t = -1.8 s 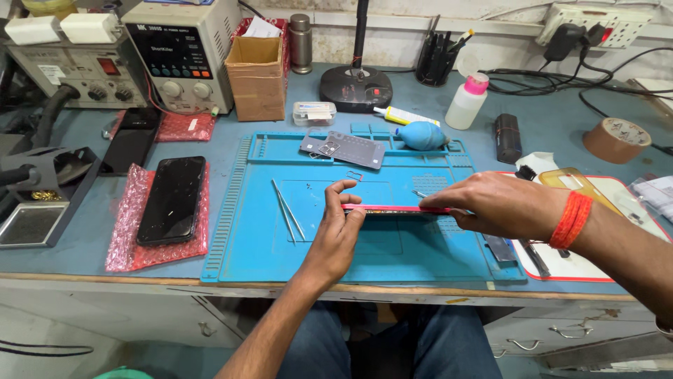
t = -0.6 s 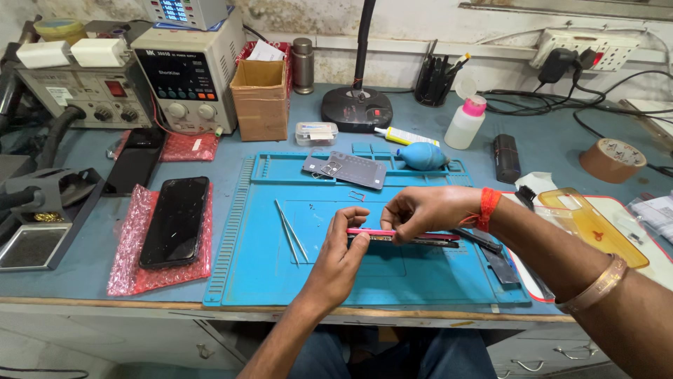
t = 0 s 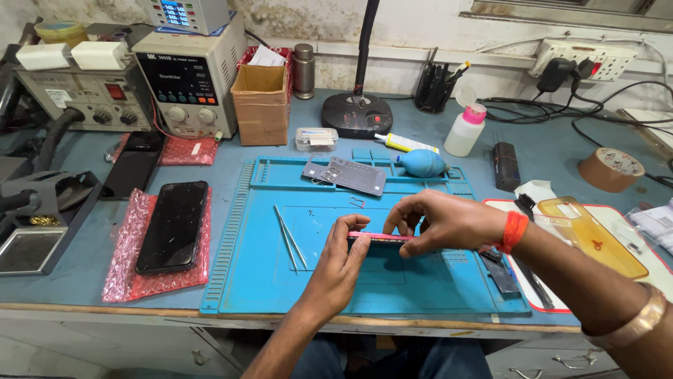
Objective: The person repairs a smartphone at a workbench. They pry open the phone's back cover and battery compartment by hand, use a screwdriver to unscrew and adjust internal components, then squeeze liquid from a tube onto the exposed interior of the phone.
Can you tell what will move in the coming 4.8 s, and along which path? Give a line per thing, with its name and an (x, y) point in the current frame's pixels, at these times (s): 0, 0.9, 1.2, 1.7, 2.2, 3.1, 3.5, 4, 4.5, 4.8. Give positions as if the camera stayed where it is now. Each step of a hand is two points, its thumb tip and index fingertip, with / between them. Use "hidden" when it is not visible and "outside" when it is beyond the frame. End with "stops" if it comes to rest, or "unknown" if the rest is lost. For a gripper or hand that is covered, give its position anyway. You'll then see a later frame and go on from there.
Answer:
red smartphone with exposed back: (400, 241) (383, 237) (382, 236) (393, 236) (401, 239) (404, 234) (399, 240) (396, 255) (357, 256) (355, 254)
left hand: (366, 236)/(365, 223) (369, 234)/(366, 231) (374, 237)/(365, 223) (384, 246)/(382, 224) (392, 248)/(393, 227) (388, 243)/(393, 219) (377, 256)/(375, 236) (383, 262)/(378, 252) (340, 265)/(339, 249) (349, 264)/(345, 244)
right hand: (406, 256)/(393, 243) (406, 245)/(392, 232) (406, 243)/(402, 226) (415, 255)/(415, 212) (424, 252)/(416, 225) (419, 248)/(415, 217) (446, 241)/(439, 222) (416, 263)/(406, 245) (377, 269)/(368, 245) (379, 263)/(369, 244)

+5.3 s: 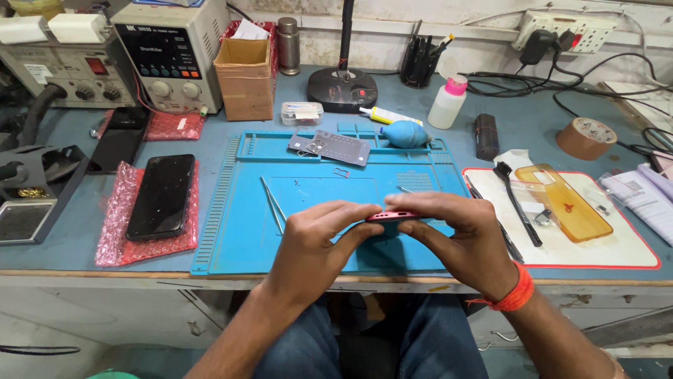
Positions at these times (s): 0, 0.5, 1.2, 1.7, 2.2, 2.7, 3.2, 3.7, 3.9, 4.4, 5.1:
red smartphone with exposed back: (389, 218) (397, 210) (388, 229) (359, 227) (346, 230) (340, 230) (353, 240) (366, 240) (369, 233) stops
left hand: (377, 230)/(375, 209) (383, 227)/(381, 196) (378, 235)/(376, 228) (337, 232)/(334, 219) (332, 238)/(326, 216) (324, 235)/(323, 219) (320, 248)/(328, 226) (316, 246)/(322, 228) (318, 249)/(323, 227) (304, 228)/(303, 214) (301, 199)/(305, 196)
right hand: (405, 229)/(399, 196) (417, 215)/(414, 196) (400, 237)/(391, 220) (378, 238)/(371, 217) (371, 236)/(364, 221) (360, 237)/(352, 223) (388, 254)/(378, 234) (383, 274)/(369, 231) (387, 268)/(373, 226) (388, 258)/(375, 225) (385, 258)/(377, 225)

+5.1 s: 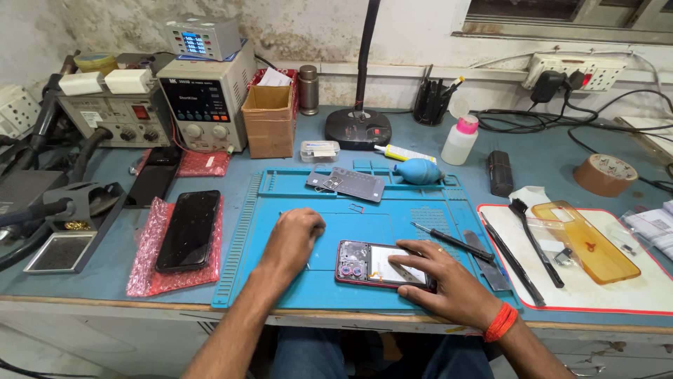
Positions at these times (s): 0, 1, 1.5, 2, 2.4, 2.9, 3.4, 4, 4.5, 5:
black precision screwdriver: (453, 240) (453, 240) (453, 240) (452, 237) (434, 243) (422, 238) (435, 230) (439, 236) (385, 229) (372, 222)
left hand: (317, 231)/(321, 228) (316, 222)/(314, 216) (338, 215)/(334, 212) (335, 215)/(332, 214) (345, 215)/(334, 216) (345, 245)/(333, 245) (340, 237)/(332, 240) (357, 244)/(357, 225) (374, 265)/(374, 226) (373, 260)/(370, 221)
right hand: (400, 292)/(391, 259) (400, 292)/(391, 260) (437, 252)/(435, 236) (464, 245)/(468, 237) (443, 251)/(445, 250) (432, 243)/(432, 245) (446, 236)/(441, 233) (474, 235)/(472, 229) (430, 218)/(439, 191) (429, 212)/(431, 183)

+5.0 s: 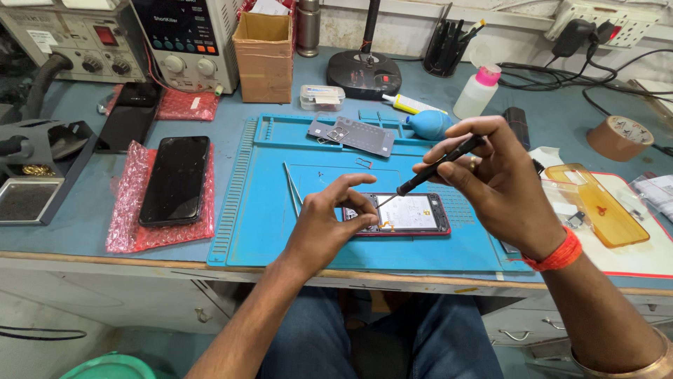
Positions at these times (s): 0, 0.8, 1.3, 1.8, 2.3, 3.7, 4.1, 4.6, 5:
black precision screwdriver: (430, 172) (439, 174) (406, 174) (399, 175) (398, 169) (389, 166) (389, 172) (390, 170) (397, 168)
left hand: (377, 220)/(376, 179) (375, 216)/(368, 163) (358, 223)/(378, 176) (356, 223)/(377, 179) (341, 205)/(358, 168) (329, 193)/(322, 190) (329, 191)/(324, 188) (329, 188)/(328, 182) (355, 200)/(352, 192)
right hand: (445, 170)/(450, 138) (440, 178)/(445, 148) (399, 174)/(401, 148) (393, 173)/(392, 149) (381, 168)/(387, 143) (374, 177)/(378, 152) (372, 175)/(378, 149) (375, 174)/(388, 144) (382, 173)/(391, 142)

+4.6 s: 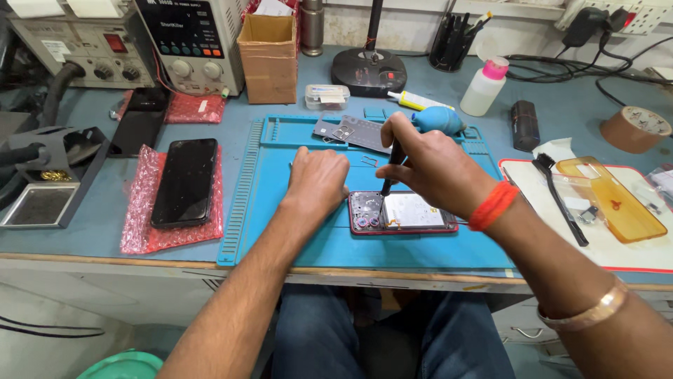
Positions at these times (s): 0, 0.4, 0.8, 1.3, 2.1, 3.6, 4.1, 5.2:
black precision screwdriver: (392, 168) (395, 167) (403, 167) (408, 170) (401, 189) (397, 189) (403, 184) (391, 168)
left hand: (336, 186)/(334, 181) (361, 198)/(358, 190) (366, 213)/(366, 184) (370, 217)/(371, 189) (370, 228)/(386, 197) (323, 175)/(320, 171) (344, 180)/(334, 170) (356, 214)/(353, 170)
right hand: (381, 171)/(394, 142) (387, 171)/(396, 139) (403, 167)/(415, 137) (409, 170)/(418, 141) (397, 194)/(400, 167) (381, 196)/(383, 169) (393, 185)/(408, 157) (392, 172)/(402, 143)

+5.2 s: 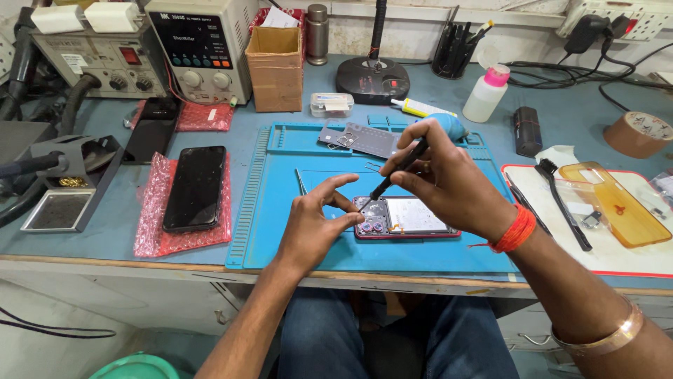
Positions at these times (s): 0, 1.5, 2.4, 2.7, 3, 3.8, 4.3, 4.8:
black precision screwdriver: (394, 174) (385, 175) (390, 172) (384, 178) (380, 181) (373, 184) (363, 188) (367, 186)
left hand: (361, 219)/(357, 176) (362, 219)/(363, 181) (363, 218)/(366, 180) (361, 219)/(365, 180) (346, 226)/(364, 179) (321, 188)/(327, 178) (331, 181)/(329, 177) (333, 178)/(328, 173)
right hand: (395, 177)/(405, 149) (388, 179)/(390, 150) (391, 179)/(395, 147) (387, 181)/(390, 151) (383, 187)/(386, 160) (367, 179)/(378, 158) (354, 194)/(352, 170) (363, 184)/(366, 165)

